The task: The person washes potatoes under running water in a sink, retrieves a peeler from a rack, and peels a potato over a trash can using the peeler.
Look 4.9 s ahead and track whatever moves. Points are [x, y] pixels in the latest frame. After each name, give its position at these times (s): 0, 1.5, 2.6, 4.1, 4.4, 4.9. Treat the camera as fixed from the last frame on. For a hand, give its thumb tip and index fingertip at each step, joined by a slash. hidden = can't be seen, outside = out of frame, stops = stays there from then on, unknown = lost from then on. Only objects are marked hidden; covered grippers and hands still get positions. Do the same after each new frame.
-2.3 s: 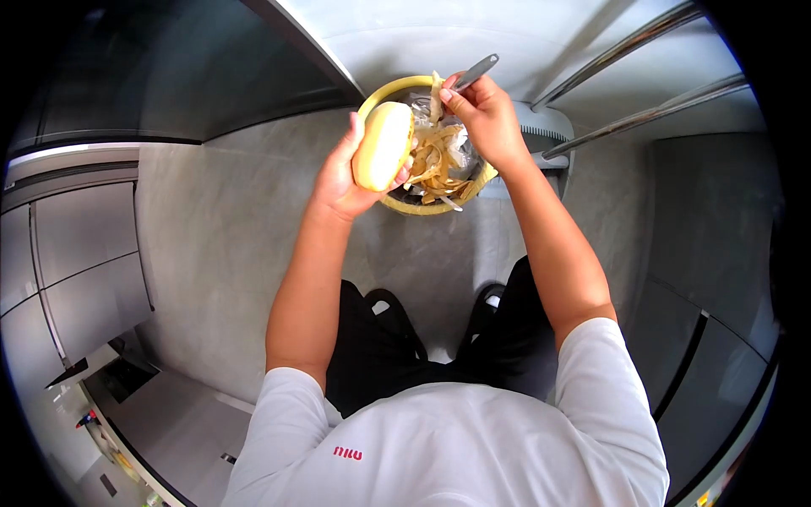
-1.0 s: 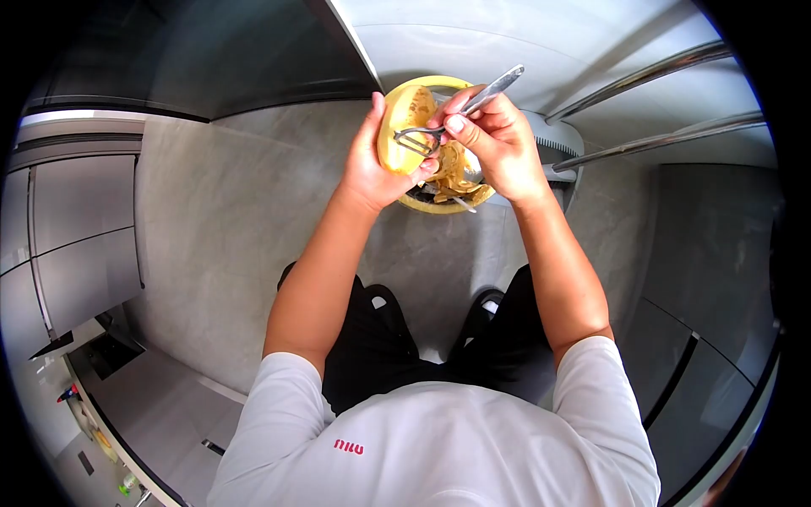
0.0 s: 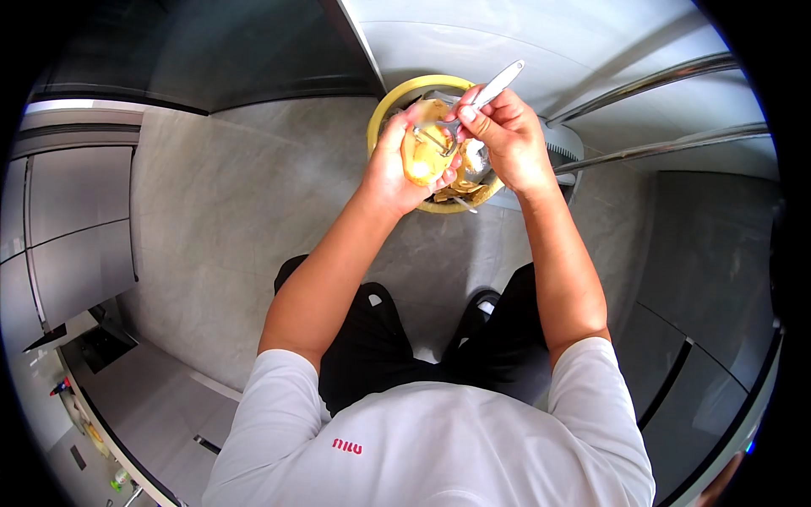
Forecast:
peeled yellow potato: [426, 152] [400, 131] [412, 137] [412, 141] [408, 143] [422, 153]
metal vegetable peeler: [473, 106] [462, 122] [500, 88] [459, 114] [506, 89] [496, 97]
left hand: [408, 109]/[447, 119] [377, 94]/[412, 105] [385, 105]/[434, 108] [389, 103]/[434, 111] [382, 109]/[433, 111] [429, 175]/[437, 128]
right hand: [464, 108]/[461, 102] [457, 129]/[448, 122] [483, 92]/[485, 88] [454, 119]/[447, 115] [490, 93]/[489, 90] [493, 93]/[486, 94]

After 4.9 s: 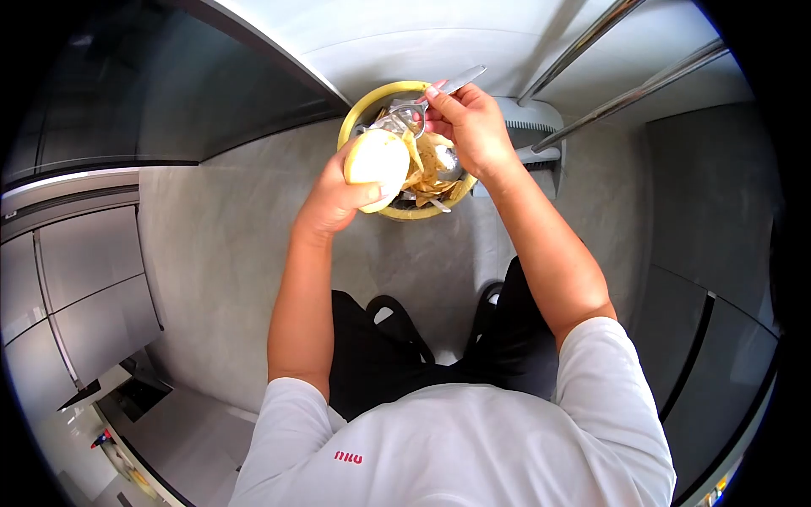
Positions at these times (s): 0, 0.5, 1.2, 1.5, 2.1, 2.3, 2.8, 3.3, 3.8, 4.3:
peeled yellow potato: [376, 167] [377, 158] [350, 150] [336, 150] [341, 152] [339, 150] [346, 151] [353, 153] [344, 153] [354, 150]
metal vegetable peeler: [437, 93] [425, 111] [425, 102] [386, 136] [404, 112] [383, 143] [394, 132] [391, 134] [408, 123] [405, 126]
left hand: [385, 187]/[389, 139] [396, 179]/[377, 124] [333, 130]/[351, 122] [314, 135]/[334, 128] [315, 137]/[336, 134] [315, 136]/[335, 132] [323, 136]/[342, 130] [331, 137]/[348, 134] [321, 137]/[339, 133] [332, 136]/[346, 131]
right hand: [433, 89]/[428, 92] [420, 103]/[415, 107] [411, 109]/[415, 103] [371, 151]/[372, 143] [396, 117]/[395, 115] [374, 155]/[375, 150] [386, 143]/[383, 137] [382, 145]/[381, 141] [399, 127]/[398, 123] [394, 133]/[394, 130]

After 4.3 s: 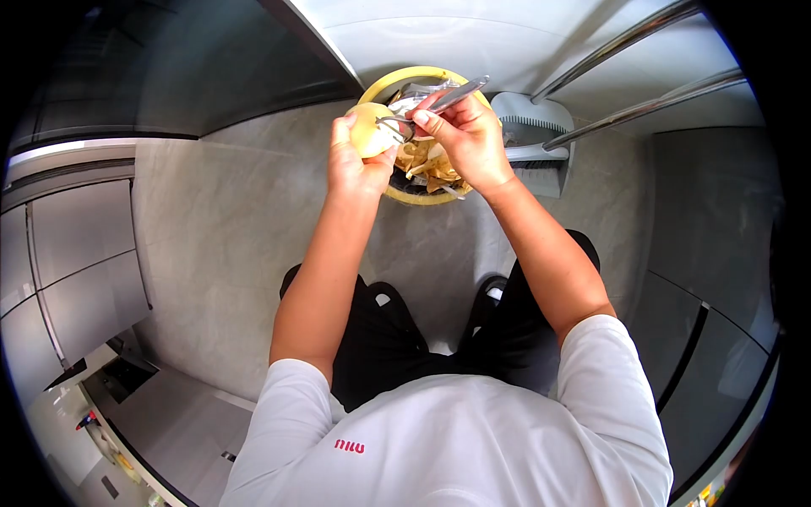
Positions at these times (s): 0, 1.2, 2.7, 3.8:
peeled yellow potato: [371, 129] [384, 130] [314, 168] outside
metal vegetable peeler: [432, 108] [451, 98] [449, 141] hidden
left hand: [350, 112]/[364, 109] [362, 111]/[389, 108] [341, 179]/[294, 148] unknown
right hand: [421, 113]/[421, 111] [450, 101]/[444, 96] [439, 137]/[440, 134] unknown

